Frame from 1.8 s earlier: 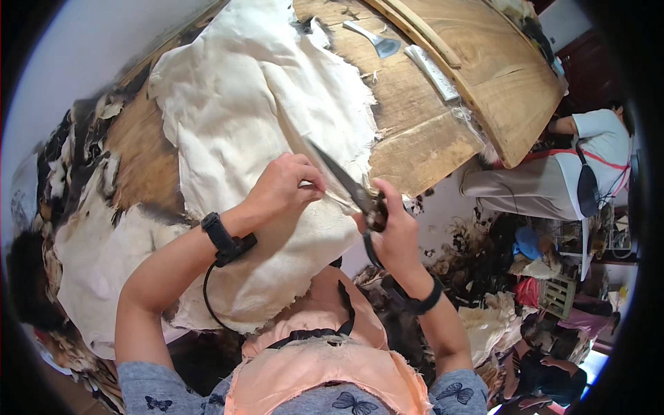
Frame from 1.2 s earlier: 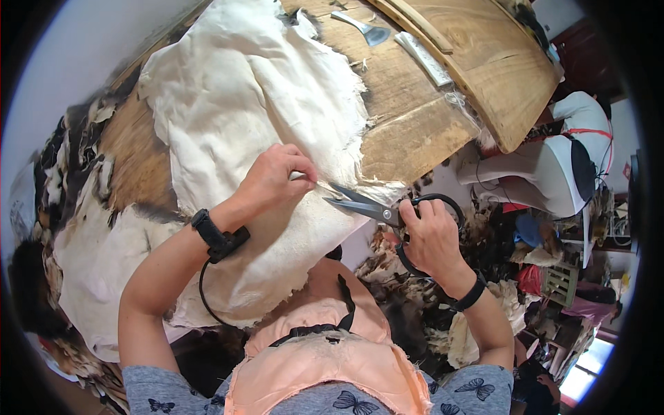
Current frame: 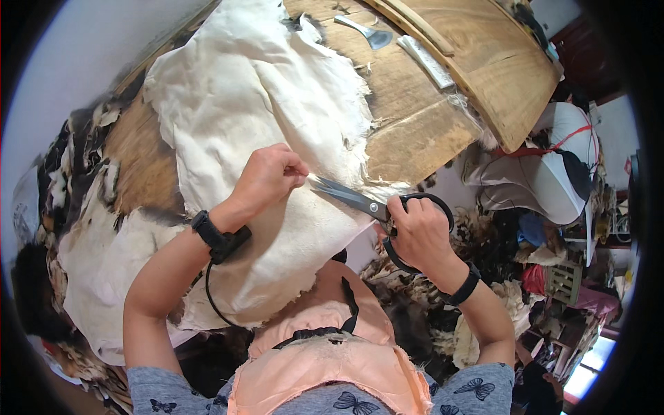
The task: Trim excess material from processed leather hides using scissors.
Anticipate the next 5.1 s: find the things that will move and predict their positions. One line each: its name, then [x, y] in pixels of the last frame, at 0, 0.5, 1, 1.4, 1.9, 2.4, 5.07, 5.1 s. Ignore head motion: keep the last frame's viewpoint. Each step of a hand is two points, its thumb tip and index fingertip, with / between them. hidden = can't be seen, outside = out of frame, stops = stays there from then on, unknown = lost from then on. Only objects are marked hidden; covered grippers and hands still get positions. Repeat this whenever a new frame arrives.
large black-handled scissors: [375, 207] [368, 206] [367, 202] [378, 219] [410, 238] [446, 241] [346, 223] [346, 223]
thin strip of hide trimming: [311, 178] [309, 178] [306, 175] [307, 179] [331, 191] hidden hidden hidden
left hand: [302, 180]/[303, 173] [297, 175]/[299, 171] [297, 173]/[299, 163] [294, 171]/[294, 159] [311, 171]/[315, 168] [367, 172]/[380, 167] [233, 333]/[230, 326] [232, 330]/[228, 323]
right hand: [384, 225]/[397, 207] [375, 220]/[393, 208] [372, 217]/[393, 208] [379, 233]/[400, 228] [405, 252]/[422, 244] [438, 253]/[452, 247] [348, 246]/[363, 232] [345, 245]/[361, 232]

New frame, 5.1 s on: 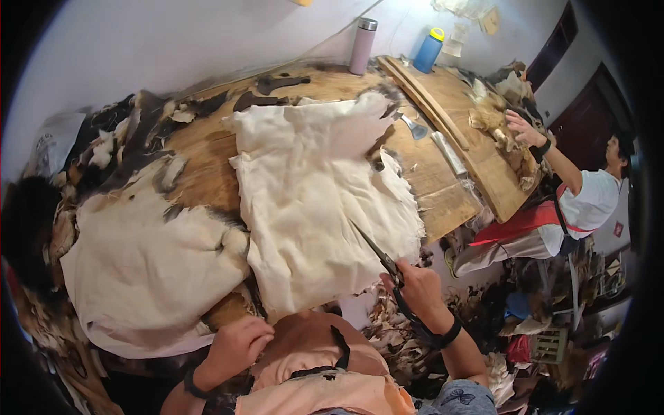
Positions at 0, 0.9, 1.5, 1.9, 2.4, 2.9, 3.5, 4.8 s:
large black-handled scissors: [387, 261] [451, 246] [492, 244] [472, 239] [430, 217] [414, 214] [456, 205] [381, 178]
cream hide with dark brown fur: [322, 202] [345, 195] [322, 66] [288, 100] stops
cream hide with grey fur and a dark spot: [150, 265] [150, 265] [150, 265] [150, 265] [147, 270] [159, 271] [266, 241] [281, 235]
left hand: [271, 339]/[269, 331] [366, 268]/[395, 244] [310, 66]/[334, 46] [315, 168]/[312, 153] [233, 304]/[209, 274] [243, 236]/[237, 217] [403, 211]/[390, 189] [195, 220]/[189, 209]
right hand: [384, 278]/[397, 270] [445, 254]/[452, 246] [485, 249]/[490, 247] [469, 243]/[471, 240] [426, 225]/[429, 218] [407, 221]/[407, 222] [453, 224]/[447, 221] [388, 198]/[390, 178]

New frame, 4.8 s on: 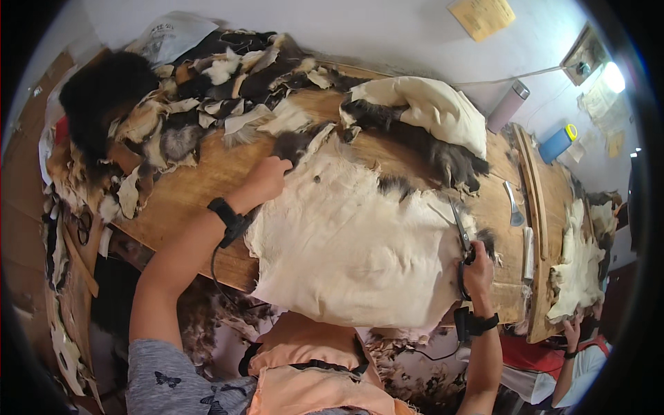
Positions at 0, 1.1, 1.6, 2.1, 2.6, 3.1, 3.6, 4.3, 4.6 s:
large black-handled scissors: [465, 241] hidden hidden [519, 171] [482, 330] [476, 326] [487, 328] [552, 144] [545, 237]
cream hide with grey fur and a dark spot: [358, 244] hidden [375, 206] [438, 214] [418, 240] [464, 271] [489, 314] [442, 239] [448, 210]

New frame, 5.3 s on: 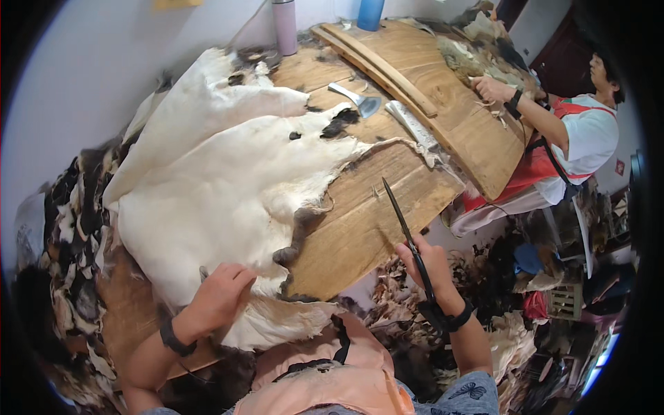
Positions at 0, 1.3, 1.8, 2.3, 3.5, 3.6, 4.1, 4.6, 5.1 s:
large black-handled scissors: [410, 241] [502, 201] [252, 111] [441, 292] [439, 287] [436, 259] [374, 233] [534, 236] [439, 334]
cream hide with grey fur and a dark spot: [223, 192] [286, 230] [247, 259] [280, 232] [279, 224] [278, 229] [261, 231] [321, 231] [303, 243]
left hand: [244, 296]/[251, 277] [347, 274]/[369, 234] [313, 269]/[320, 260] [339, 271]/[339, 268] [221, 248]/[243, 239] [224, 241]/[247, 233] [226, 270]/[246, 260] [308, 216]/[329, 207] [283, 262]/[304, 252]
right hand: [399, 247]/[407, 247] [493, 217]/[496, 190] [262, 152]/[268, 95] [424, 299]/[433, 282] [425, 296]/[435, 279] [419, 271]/[432, 251] [376, 250]/[384, 228] [513, 228]/[538, 216] [419, 342]/[427, 328]

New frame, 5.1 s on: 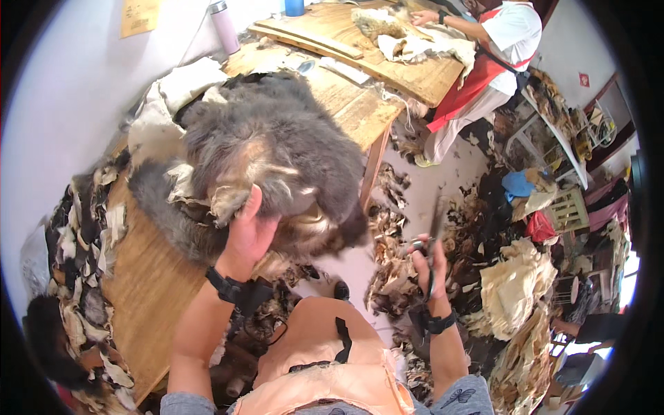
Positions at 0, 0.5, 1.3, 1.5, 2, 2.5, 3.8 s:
large black-handled scissors: [433, 241] [352, 268] [331, 249] [336, 238] [321, 229] [351, 241] hidden
cream hide with grey fur and a dark spot: [265, 166] [268, 169] [285, 151] [302, 151] [289, 147] [256, 167] [278, 163]
left hand: [251, 185]/[268, 176] [309, 200]/[307, 194] [293, 209]/[291, 208] [294, 210]/[289, 201] [275, 221]/[274, 219] [299, 245]/[301, 234] [253, 228]/[274, 216]
right hand: [415, 254]/[418, 239] [349, 281]/[344, 268] [320, 241]/[324, 238] [330, 242]/[335, 241] [317, 239]/[325, 228] [344, 253]/[345, 243] [285, 242]/[291, 250]

